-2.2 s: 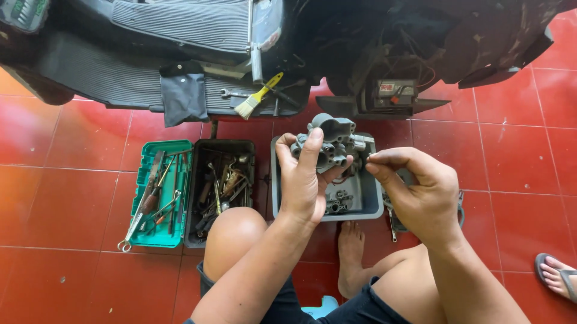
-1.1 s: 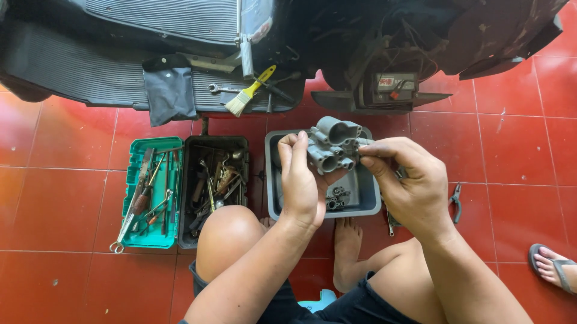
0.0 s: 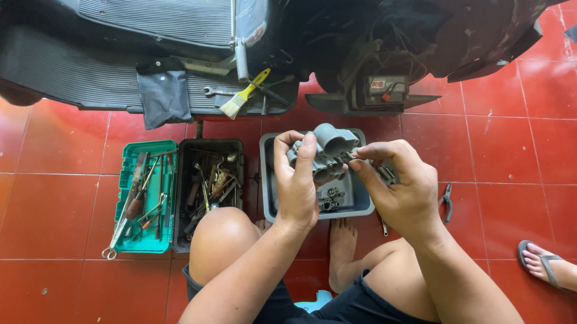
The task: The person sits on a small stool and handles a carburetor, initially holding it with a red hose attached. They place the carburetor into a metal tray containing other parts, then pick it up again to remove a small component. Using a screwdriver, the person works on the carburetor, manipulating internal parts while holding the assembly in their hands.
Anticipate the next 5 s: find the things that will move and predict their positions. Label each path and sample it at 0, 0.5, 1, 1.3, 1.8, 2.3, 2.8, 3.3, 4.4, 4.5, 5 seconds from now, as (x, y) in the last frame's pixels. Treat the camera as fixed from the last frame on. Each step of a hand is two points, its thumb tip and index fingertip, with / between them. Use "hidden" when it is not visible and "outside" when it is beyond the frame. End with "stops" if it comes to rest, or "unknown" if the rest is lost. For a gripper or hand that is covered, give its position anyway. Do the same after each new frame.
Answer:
grey metal carburetor: (326, 151) (327, 155) (325, 157) (325, 159) (321, 154) (322, 160) (319, 159) stops
small metal screw: (351, 157) (358, 153) (356, 156) (359, 155) (354, 154) (350, 155) (345, 153) (340, 151) hidden hidden hidden
left hand: (311, 134)/(305, 136) (301, 135)/(302, 138) (307, 141)/(300, 144) (308, 148)/(294, 152) (305, 138)/(297, 142) (308, 144)/(301, 141) (318, 155)/(302, 147) (301, 137)/(299, 136) (303, 138)/(300, 137) (304, 140)/(299, 137) (305, 149)/(298, 144)
right hand: (351, 157)/(359, 149) (363, 156)/(366, 153) (362, 157)/(366, 154) (366, 154)/(369, 154) (354, 160)/(361, 153) (353, 156)/(357, 151) (357, 154)/(357, 155) (343, 152)/(346, 141) (343, 149)/(346, 152) (344, 149)/(348, 155) (344, 153)/(351, 160)

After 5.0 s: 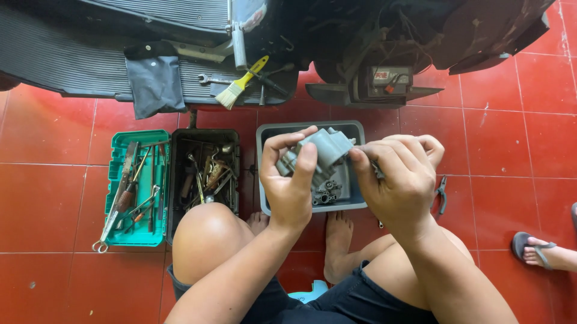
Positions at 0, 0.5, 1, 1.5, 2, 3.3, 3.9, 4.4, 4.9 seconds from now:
grey metal carburetor: (320, 154) (319, 165) (333, 178) (315, 156) (316, 153) (300, 177) (286, 168) (304, 146) (300, 151)
black-handled screwdriver: (270, 83) (270, 83) (270, 83) (270, 83) (270, 83) (270, 83) (265, 82) (386, 155) (365, 164)
left hand: (310, 144)/(302, 138) (315, 163)/(300, 156) (345, 200)/(319, 184) (306, 147)/(296, 142) (313, 139)/(302, 136) (319, 188)/(304, 168) (294, 177)/(288, 154) (311, 161)/(304, 129) (313, 162)/(302, 128)
right hand: (352, 148)/(358, 156) (354, 157)/(359, 154) (382, 160)/(356, 187) (349, 147)/(352, 150) (361, 138)/(343, 150) (313, 139)/(316, 133) (268, 91)/(271, 79) (383, 166)/(390, 147) (362, 168)/(366, 156)

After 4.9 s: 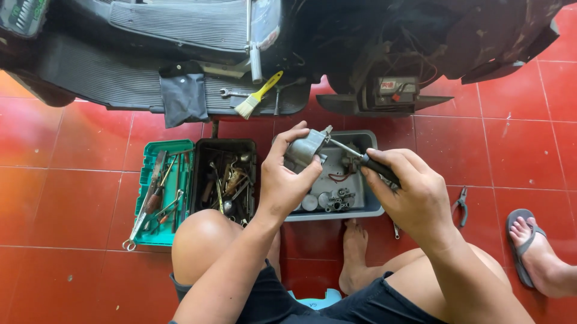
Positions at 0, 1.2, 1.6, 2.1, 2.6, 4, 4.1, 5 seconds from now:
grey metal carburetor: (307, 149) (327, 171) (342, 181) (338, 187) (337, 188) (342, 185) stops
black-handled screwdriver: (364, 159) (398, 167) (374, 168) (358, 177) (355, 178) (368, 170) (366, 171) (364, 167)
left hand: (318, 159)/(309, 129) (321, 169)/(332, 149) (344, 180)/(349, 154) (341, 180)/(345, 166) (341, 180)/(344, 168) (352, 184)/(344, 166) (352, 184)/(343, 166) (360, 193)/(341, 161)
right hand: (364, 165)/(367, 153) (382, 177)/(394, 161) (363, 170)/(363, 163) (363, 180)/(355, 165) (361, 185)/(357, 173) (358, 180)/(362, 175) (358, 183)/(360, 178) (359, 180)/(358, 173)

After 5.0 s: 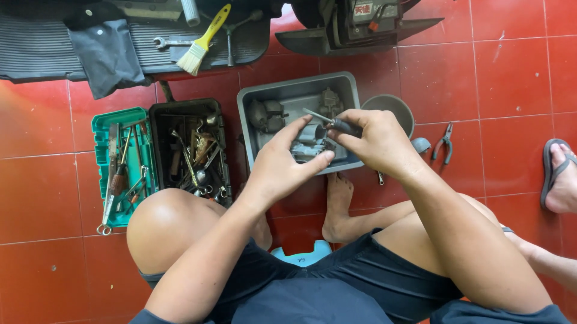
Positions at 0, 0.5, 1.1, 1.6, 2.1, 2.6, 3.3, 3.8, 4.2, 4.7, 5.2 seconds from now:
grey metal carburetor: (311, 144) (317, 134) (313, 135) (300, 131) (295, 135) (291, 133) (290, 135) (288, 135) (290, 139) (287, 137) (289, 134)
black-handled screwdriver: (334, 123) (346, 109) (338, 121) (353, 102) (352, 122) (351, 124) (346, 124) stops
left hand: (332, 155)/(310, 116) (340, 137)/(318, 103) (332, 135)/(317, 109) (318, 137)/(300, 102) (314, 156)/(293, 116) (308, 155)/(294, 105) (310, 159)/(296, 108) (307, 159)/(294, 108) (308, 160)/(285, 100) (304, 151)/(279, 97) (302, 147)/(278, 106)
right hand: (333, 137)/(331, 128) (339, 121)/(340, 111) (340, 128)/(335, 118) (350, 107)/(348, 96) (354, 128)/(354, 114) (354, 132)/(359, 117) (346, 132)/(350, 118) (347, 133)/(348, 116) (352, 129)/(354, 118) (345, 137)/(348, 121) (346, 133)/(345, 119)

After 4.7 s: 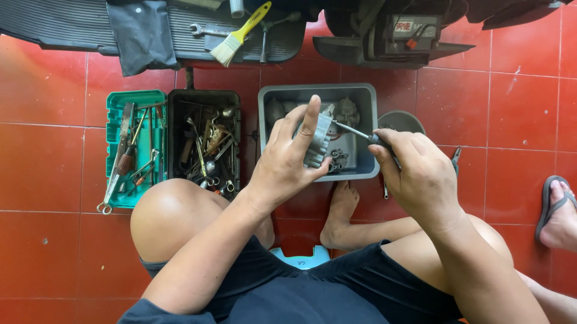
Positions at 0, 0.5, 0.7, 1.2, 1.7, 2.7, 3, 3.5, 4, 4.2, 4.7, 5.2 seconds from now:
black-handled screwdriver: (373, 139) (377, 138) (377, 140) (377, 140) (376, 140) (375, 141) (372, 143) (374, 144) (372, 143) (370, 147) (376, 127) (371, 144)
left hand: (329, 155)/(319, 99) (328, 151)/(319, 107) (327, 151)/(326, 113) (327, 153)/(330, 116) (326, 153)/(332, 118) (326, 152)/(331, 116) (324, 152)/(329, 115) (326, 153)/(327, 113) (322, 153)/(330, 118) (323, 155)/(329, 117) (336, 158)/(322, 106) (329, 166)/(291, 82)
right hand: (375, 146)/(380, 131) (376, 142)/(376, 129) (369, 147)/(378, 119) (369, 153)/(383, 123) (377, 140)/(374, 128) (382, 141)/(376, 133) (372, 149)/(375, 137) (371, 153)/(379, 138) (372, 151)/(374, 135) (371, 152)/(372, 141) (368, 139)/(370, 127) (368, 154)/(375, 131)

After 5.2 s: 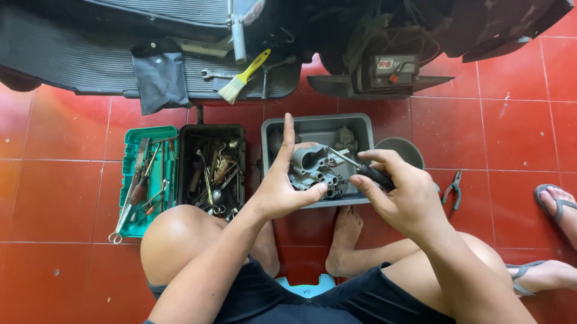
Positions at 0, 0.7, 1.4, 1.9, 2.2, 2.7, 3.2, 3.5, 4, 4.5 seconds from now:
black-handled screwdriver: (361, 167) (367, 172) (358, 174) (360, 174) (358, 176) (361, 179) (362, 176) stops
left hand: (323, 188)/(286, 116) (327, 187)/(307, 127) (322, 184)/(307, 131) (321, 183)/(317, 140) (321, 181)/(317, 139) (322, 187)/(316, 136) (323, 188)/(311, 132) (323, 190)/(321, 140) (322, 187)/(320, 139) (322, 185)/(317, 135)
right hand: (358, 177)/(363, 155) (363, 172)/(357, 165) (352, 180)/(353, 163) (362, 166)/(366, 198) (358, 173)/(352, 190) (351, 187)/(361, 171) (355, 181)/(359, 158) (361, 180)/(362, 175) (359, 178)/(356, 172) (353, 178)/(353, 164)

